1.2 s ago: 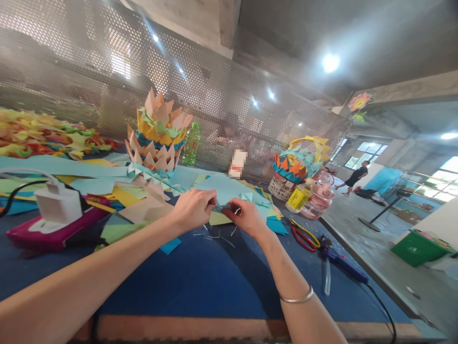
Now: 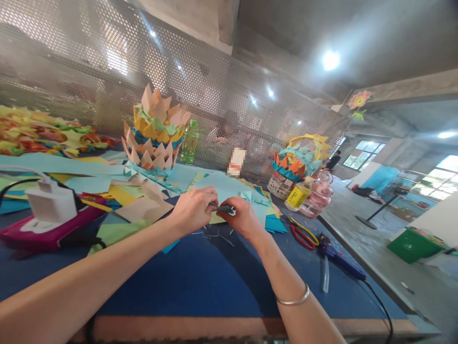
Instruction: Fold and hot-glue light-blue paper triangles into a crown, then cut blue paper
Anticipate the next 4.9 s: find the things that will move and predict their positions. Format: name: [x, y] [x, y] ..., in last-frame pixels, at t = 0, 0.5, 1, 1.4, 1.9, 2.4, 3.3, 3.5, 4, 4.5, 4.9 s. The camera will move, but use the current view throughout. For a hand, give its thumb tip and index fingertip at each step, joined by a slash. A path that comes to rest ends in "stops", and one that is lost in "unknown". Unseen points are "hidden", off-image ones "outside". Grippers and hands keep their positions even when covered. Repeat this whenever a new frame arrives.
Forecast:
blue hot glue gun: [336, 256] [336, 256] [336, 256] [336, 256] [336, 256] [336, 256] [336, 254] [335, 251] [302, 221] [254, 212] [254, 215]
left hand: [213, 204]/[216, 210] [211, 204]/[215, 209] [216, 208]/[225, 206] [216, 211]/[227, 202] [215, 207]/[219, 209] [215, 202]/[220, 206] [214, 202]/[218, 207] [213, 203]/[219, 208] [212, 202]/[218, 207] [209, 201]/[215, 207] [209, 205]/[218, 209]
right hand: [219, 214]/[220, 213] [220, 212]/[221, 211] [219, 212]/[221, 211] [219, 211]/[221, 213] [218, 214]/[220, 209] [235, 207]/[226, 196] [348, 266]/[339, 251] [344, 263]/[338, 249] [293, 228]/[288, 225] [250, 222]/[248, 222] [250, 226]/[245, 218]

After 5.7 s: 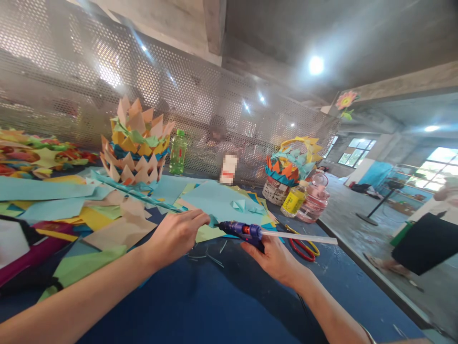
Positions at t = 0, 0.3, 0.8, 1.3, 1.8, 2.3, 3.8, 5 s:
blue hot glue gun: [246, 232] [248, 232] [251, 235] [330, 253] [361, 279] [363, 284] stops
folded light-blue paper triangle: [239, 204] [239, 204] [239, 204] [239, 204] [239, 204] [239, 204] [215, 221] [212, 224]
right hand: [244, 243]/[240, 232] [246, 243]/[242, 236] [250, 244]/[249, 239] [326, 258]/[325, 248] [348, 261]/[344, 250] [250, 200]/[247, 202] [223, 220]/[219, 219] [219, 226]/[214, 227]

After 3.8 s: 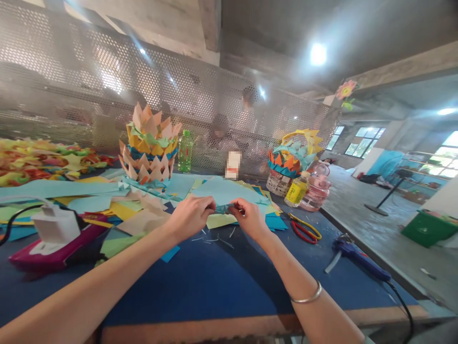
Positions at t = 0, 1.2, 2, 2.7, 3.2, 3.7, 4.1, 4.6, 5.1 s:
light-blue strip of glued paper triangles: [166, 195] [165, 197] [165, 195] [167, 192] [161, 208] [161, 211] [163, 205] stops
folded light-blue paper triangle: [224, 208] [221, 211] [220, 212] [226, 212] [227, 218] [224, 217] [225, 215] [226, 215] [225, 209]
left hand: [210, 208]/[212, 213] [210, 210]/[212, 214] [210, 211]/[212, 214] [215, 211]/[217, 211] [216, 214]/[218, 219] [214, 220]/[222, 219] [213, 214]/[221, 212] [214, 216]/[222, 210] [211, 210]/[219, 212]
right hand: [231, 209]/[227, 208] [227, 214]/[223, 215] [226, 215]/[222, 217] [224, 218]/[224, 214] [222, 221]/[222, 219] [221, 220]/[221, 220] [220, 221]/[221, 220] [222, 221]/[224, 219] [226, 216]/[224, 209]

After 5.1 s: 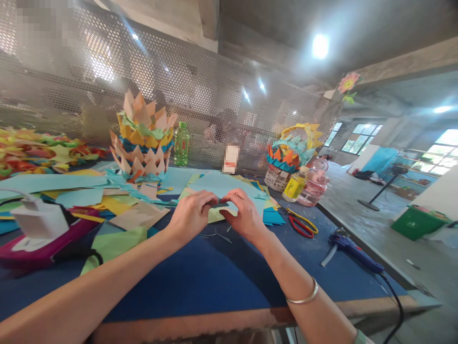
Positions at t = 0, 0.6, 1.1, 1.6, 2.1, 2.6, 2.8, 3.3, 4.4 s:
blue hot glue gun: [350, 247] [350, 247] [344, 243] [345, 242] [283, 205] [249, 211] [248, 214] [248, 215] [251, 215]
light-blue strip of glued paper triangles: [157, 202] [154, 198] [155, 196] [154, 197] [154, 196] [158, 194] stops
right hand: [223, 211]/[221, 204] [268, 208]/[264, 211] [350, 249]/[347, 236] [350, 246]/[356, 242] [275, 215]/[274, 217] [245, 224]/[248, 227] [244, 226]/[248, 228] [243, 227]/[251, 229] [245, 226]/[256, 229]

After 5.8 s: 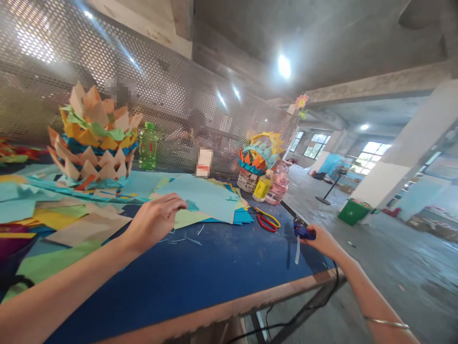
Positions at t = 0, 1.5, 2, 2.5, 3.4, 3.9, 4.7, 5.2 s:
light-blue strip of glued paper triangles: [107, 198] [103, 198] [106, 199] [100, 199] [106, 203] [92, 213] [98, 213] [96, 212]
left hand: [176, 206]/[187, 209] [179, 206]/[187, 210] [180, 207]/[189, 209] [178, 207]/[187, 211] [180, 212]/[189, 213] [194, 207]/[196, 207] [195, 212]/[196, 212] [183, 209]/[189, 208]

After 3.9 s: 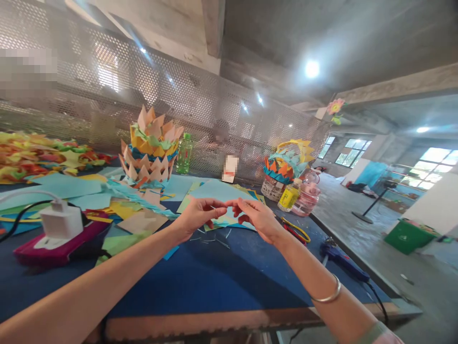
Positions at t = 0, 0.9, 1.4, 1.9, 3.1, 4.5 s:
folded light-blue paper triangle: [257, 205] [257, 205] [257, 205] [257, 205] hidden [238, 211]
left hand: [228, 210]/[228, 209] [228, 214]/[228, 214] [216, 210]/[221, 210] [221, 221]/[223, 216] [226, 213]/[221, 221] [205, 220]/[216, 218]
right hand: [237, 199]/[225, 207] [227, 226]/[228, 229] unknown

